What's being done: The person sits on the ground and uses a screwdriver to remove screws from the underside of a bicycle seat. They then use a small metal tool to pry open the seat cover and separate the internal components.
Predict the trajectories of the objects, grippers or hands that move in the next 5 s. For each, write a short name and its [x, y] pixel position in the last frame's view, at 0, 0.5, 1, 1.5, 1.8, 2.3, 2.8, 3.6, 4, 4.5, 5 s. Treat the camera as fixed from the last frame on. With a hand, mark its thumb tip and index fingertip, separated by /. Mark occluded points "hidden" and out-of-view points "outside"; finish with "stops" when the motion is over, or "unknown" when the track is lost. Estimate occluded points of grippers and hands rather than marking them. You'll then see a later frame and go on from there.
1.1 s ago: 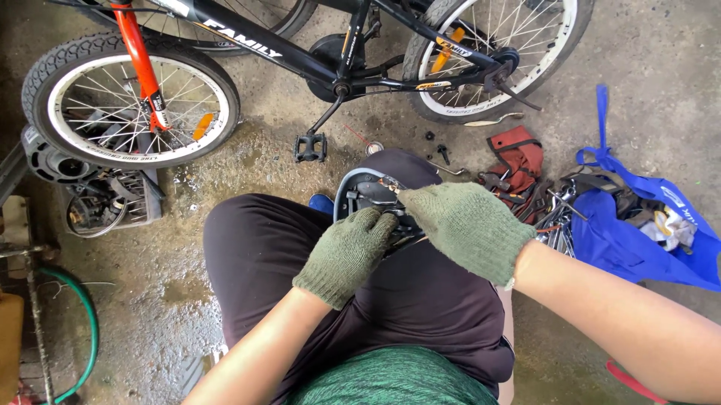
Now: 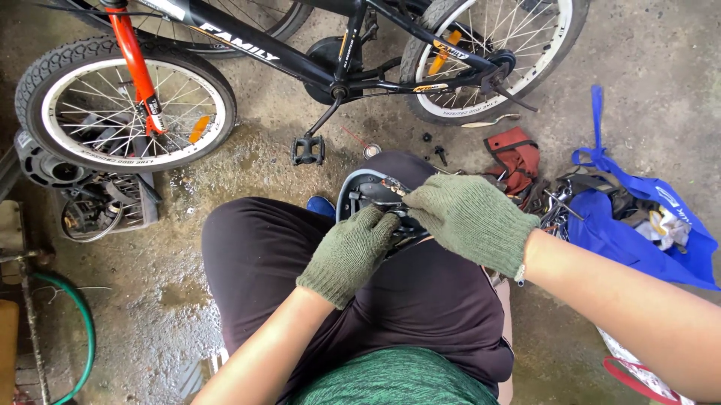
black bicycle seat with grey rim: [392, 215] [394, 214] [395, 212] [392, 210] [394, 210] [396, 209] [401, 209] [399, 207] [399, 205] [329, 252] [335, 258]
left hand: [389, 234]/[388, 221] [391, 238]/[396, 222] [395, 240]/[395, 222] [389, 247]/[389, 201] [392, 238]/[397, 187] [399, 233]/[405, 192] [404, 234]/[407, 189] [364, 202]/[333, 161] [372, 197]/[365, 157] [327, 231]/[344, 201] [336, 235]/[350, 211]
right hand: [413, 212]/[407, 204] [421, 212]/[415, 210] [415, 218]/[405, 204] [415, 208]/[414, 183] [414, 231]/[403, 206] [428, 223]/[414, 199] [425, 228]/[420, 206] [429, 209]/[426, 201] [434, 219]/[430, 209] [350, 298]/[368, 208] [343, 300]/[368, 249]

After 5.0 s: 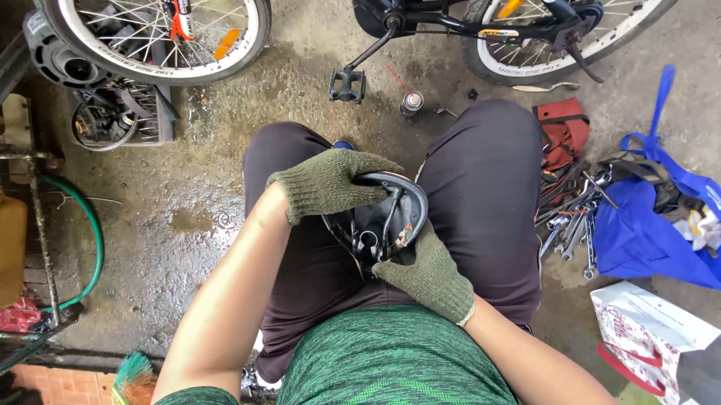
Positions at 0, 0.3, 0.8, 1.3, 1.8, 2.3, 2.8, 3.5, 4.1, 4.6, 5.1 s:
black bicycle seat with grey rim: [373, 222] [375, 221] [379, 225] [377, 222] [378, 222] [380, 222] [362, 219] [362, 221] [360, 220] [360, 218] [382, 164]
left hand: [381, 198]/[398, 174] [385, 198]/[398, 174] [387, 193]/[400, 169] [388, 183]/[400, 158] [384, 182]/[397, 163] [370, 176]/[371, 140] [368, 250]/[358, 234] [373, 253]/[365, 216] [376, 261]/[369, 223] [365, 271]/[335, 208] [377, 192]/[372, 145]
right hand: [377, 266]/[404, 216] [370, 262]/[401, 216] [387, 255]/[427, 196] [389, 253]/[392, 223] [388, 242]/[384, 207] [392, 243]/[379, 212] [386, 242]/[367, 217] [385, 245]/[367, 215] [373, 255]/[367, 219] [382, 253]/[367, 221] [390, 194]/[379, 159]

